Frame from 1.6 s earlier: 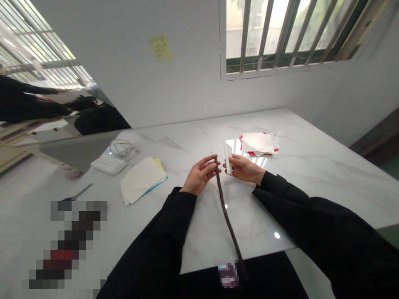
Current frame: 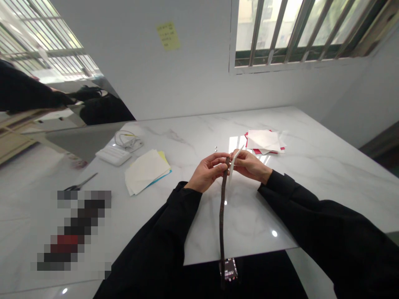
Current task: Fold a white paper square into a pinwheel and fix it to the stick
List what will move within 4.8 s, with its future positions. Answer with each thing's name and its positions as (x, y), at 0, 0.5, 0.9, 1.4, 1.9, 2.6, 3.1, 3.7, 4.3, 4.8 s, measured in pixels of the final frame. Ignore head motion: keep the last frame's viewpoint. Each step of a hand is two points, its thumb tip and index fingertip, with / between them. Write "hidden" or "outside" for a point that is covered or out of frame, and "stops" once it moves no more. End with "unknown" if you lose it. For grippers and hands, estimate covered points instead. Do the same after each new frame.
brown wooden stick: (221, 219) (222, 221) (220, 222) (223, 221) (225, 210) (231, 200) (230, 192) (229, 199) (229, 201) (228, 198)
folded white paper pinwheel: (234, 160) (230, 157) (225, 159) (224, 160) (211, 150) (209, 150) (215, 142) (220, 147) stops
left hand: (228, 166)/(229, 157) (227, 164)/(228, 156) (224, 161)/(225, 157) (223, 160)/(224, 156) (211, 152)/(210, 149) (211, 153)/(209, 148) (224, 161)/(225, 157) (228, 165)/(228, 161) (229, 167)/(229, 169) (229, 165)/(227, 168)
right hand: (233, 161)/(233, 160) (231, 161)/(225, 157) (227, 160)/(223, 154) (226, 160)/(224, 155) (223, 174)/(221, 181) (222, 184)/(221, 188) (220, 171)/(228, 179) (240, 145)/(238, 141) (237, 144)/(235, 147) (237, 144)/(233, 153)

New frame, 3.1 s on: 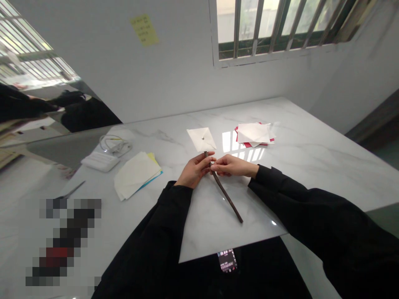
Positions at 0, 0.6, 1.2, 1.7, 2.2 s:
brown wooden stick: (222, 189) (222, 195) stops
folded white paper pinwheel: (203, 140) (209, 144) stops
left hand: (213, 159)/(214, 154) (218, 162)/(218, 158) (218, 163)/(220, 165) stops
right hand: (210, 168)/(219, 176) (229, 141)/(227, 137) (226, 140)/(225, 143) (225, 140)/(224, 149) (225, 139)/(223, 145)

